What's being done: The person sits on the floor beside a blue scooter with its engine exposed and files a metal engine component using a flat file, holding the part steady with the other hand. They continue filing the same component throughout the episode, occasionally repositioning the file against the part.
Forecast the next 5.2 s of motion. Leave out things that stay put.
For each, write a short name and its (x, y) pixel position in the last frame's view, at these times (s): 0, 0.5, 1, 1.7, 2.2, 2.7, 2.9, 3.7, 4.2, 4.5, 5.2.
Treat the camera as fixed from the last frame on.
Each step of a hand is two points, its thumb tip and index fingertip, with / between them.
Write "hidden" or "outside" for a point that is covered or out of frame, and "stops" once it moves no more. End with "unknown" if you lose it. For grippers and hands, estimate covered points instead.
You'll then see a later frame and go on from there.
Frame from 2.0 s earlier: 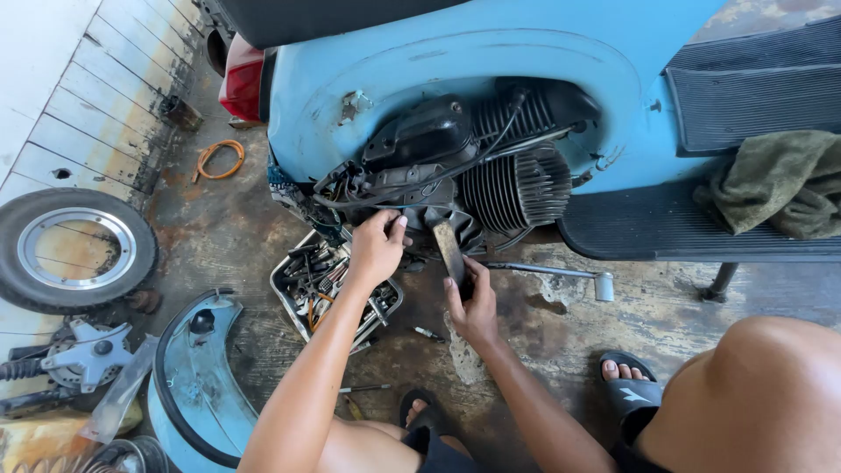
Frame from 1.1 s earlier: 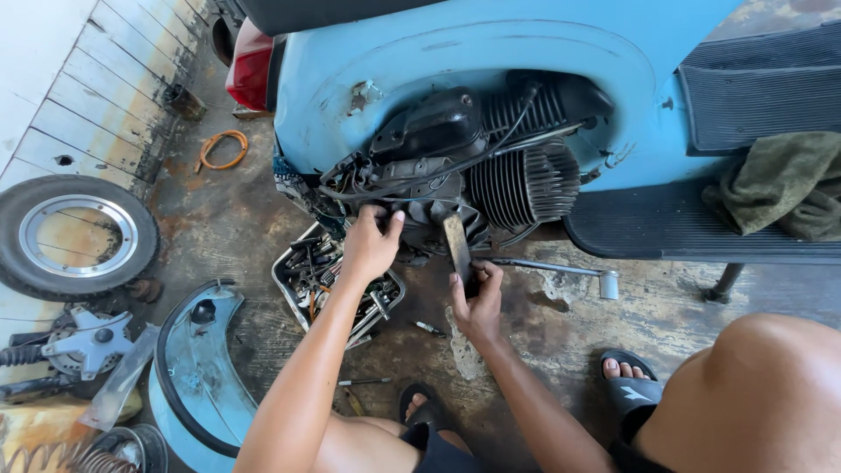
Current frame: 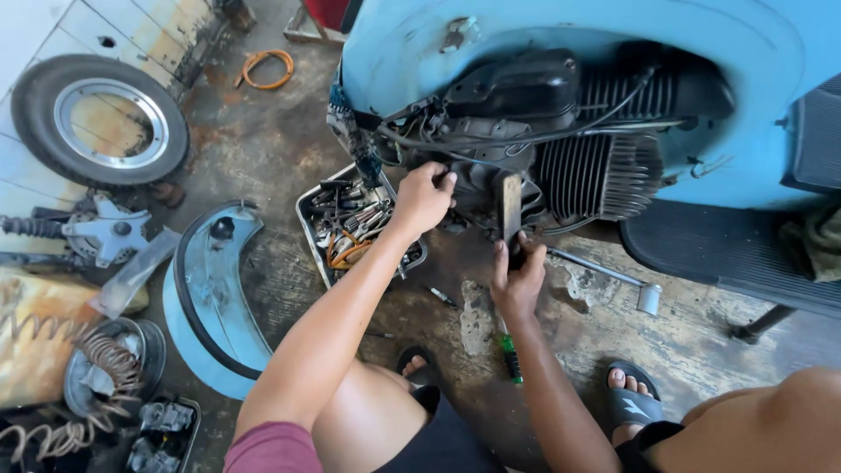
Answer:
flat metal file with dark handle: (511, 217) (511, 228) (511, 220) (511, 219) (518, 242) (511, 240) (510, 239) (515, 242) (509, 222) stops
left hand: (453, 178)/(449, 174) (453, 177)/(445, 174) (452, 178)/(448, 175) (454, 175)/(449, 172) (459, 176)/(455, 171) (462, 176)/(458, 177) (463, 180)/(461, 178) stops
right hand: (499, 245)/(517, 243) (497, 254)/(515, 256) (495, 249)/(516, 250) (497, 246)/(516, 247) (512, 263)/(530, 253) (505, 262)/(524, 249) (500, 263)/(521, 248) (504, 263)/(525, 251) (502, 250)/(513, 237) (502, 249)/(514, 234) (501, 242)/(510, 229)

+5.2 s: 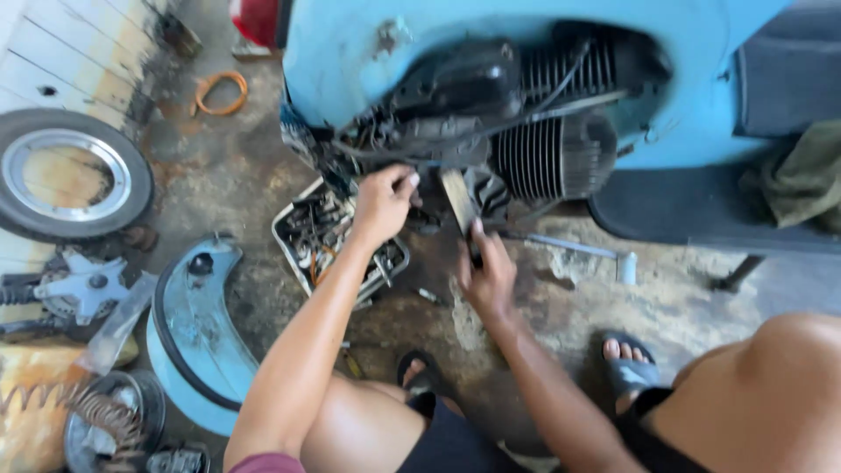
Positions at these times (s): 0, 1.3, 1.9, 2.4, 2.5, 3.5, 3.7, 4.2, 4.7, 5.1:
flat metal file with dark handle: (463, 213) (455, 209) (463, 233) (456, 204) (462, 228) (451, 203) (461, 222) (452, 206) (460, 228) (458, 223)
right hand: (462, 240)/(468, 225) (453, 232)/(461, 216) (466, 259)/(469, 245) (455, 233)/(463, 215) (460, 250)/(468, 235) (450, 232)/(458, 218) (459, 253)/(466, 237) (452, 236)/(460, 219) (461, 256)/(467, 241) (460, 255)/(467, 238)

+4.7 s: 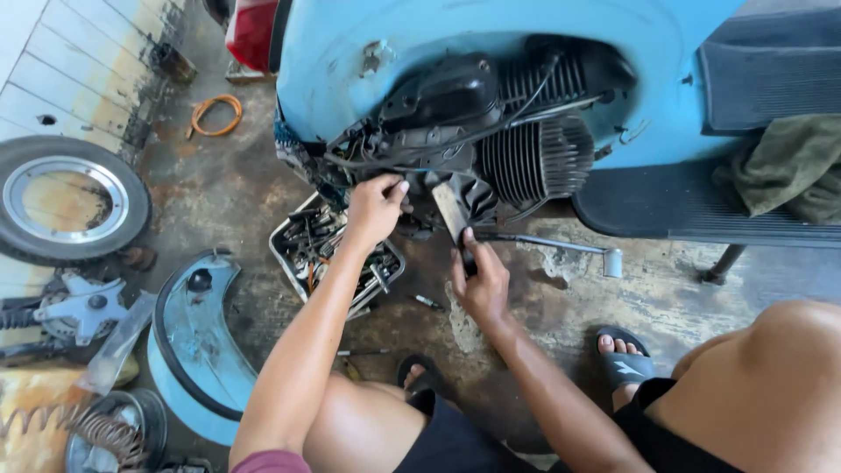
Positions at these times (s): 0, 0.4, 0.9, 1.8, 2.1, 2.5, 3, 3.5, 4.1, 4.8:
flat metal file with dark handle: (453, 223) (451, 219) (445, 214) (447, 216) (452, 227) (449, 225) (441, 208) (454, 227) (493, 256) (497, 243)
right hand: (454, 250)/(460, 236) (453, 250)/(460, 233) (440, 243)/(454, 223) (447, 247)/(456, 231) (449, 252)/(459, 242) (446, 257)/(457, 241) (439, 239)/(447, 222) (451, 257)/(460, 240) (490, 278)/(508, 262) (492, 267)/(512, 252)

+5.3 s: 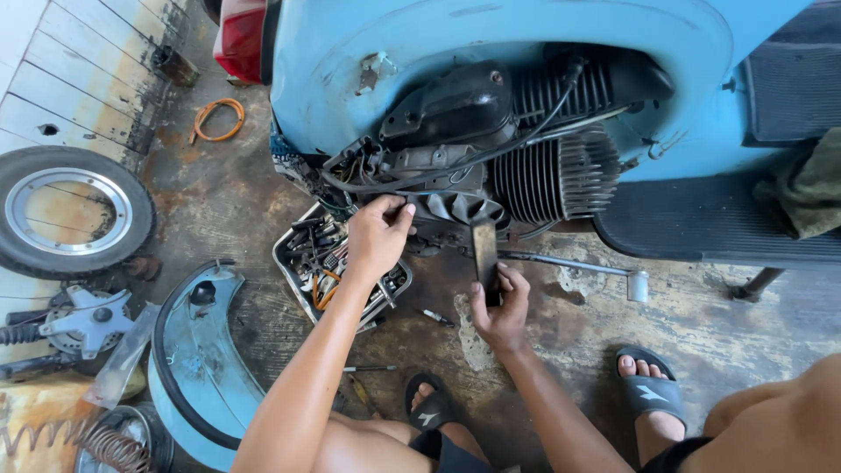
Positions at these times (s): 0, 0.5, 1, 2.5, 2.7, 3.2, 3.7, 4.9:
left hand: (411, 213)/(410, 209) (451, 211)/(446, 205) (452, 218)/(446, 213) (454, 221)/(447, 214) (452, 218)/(445, 211) stops
right hand: (479, 285)/(504, 267) (475, 284)/(494, 273) (470, 276)/(489, 266) (469, 278)/(485, 267) (468, 284)/(486, 274) stops

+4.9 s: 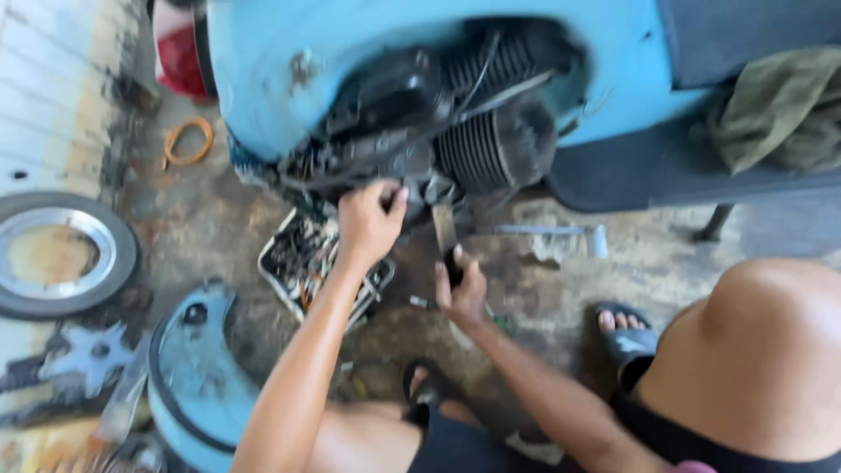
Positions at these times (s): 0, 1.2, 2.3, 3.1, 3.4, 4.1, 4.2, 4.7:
flat metal file with dark handle: (447, 240) (462, 241) (423, 219) (437, 228) (434, 229) (430, 218) (433, 227) (428, 223)
left hand: (407, 195)/(399, 192) (390, 194)/(384, 190) (386, 192)/(382, 192) stops
right hand: (440, 266)/(454, 254) (455, 264)/(475, 246) (420, 247)/(431, 232) (439, 254)/(446, 236) (430, 252)/(437, 232) (429, 247)/(437, 232) (428, 257)/(438, 241) (423, 252)/(435, 237)

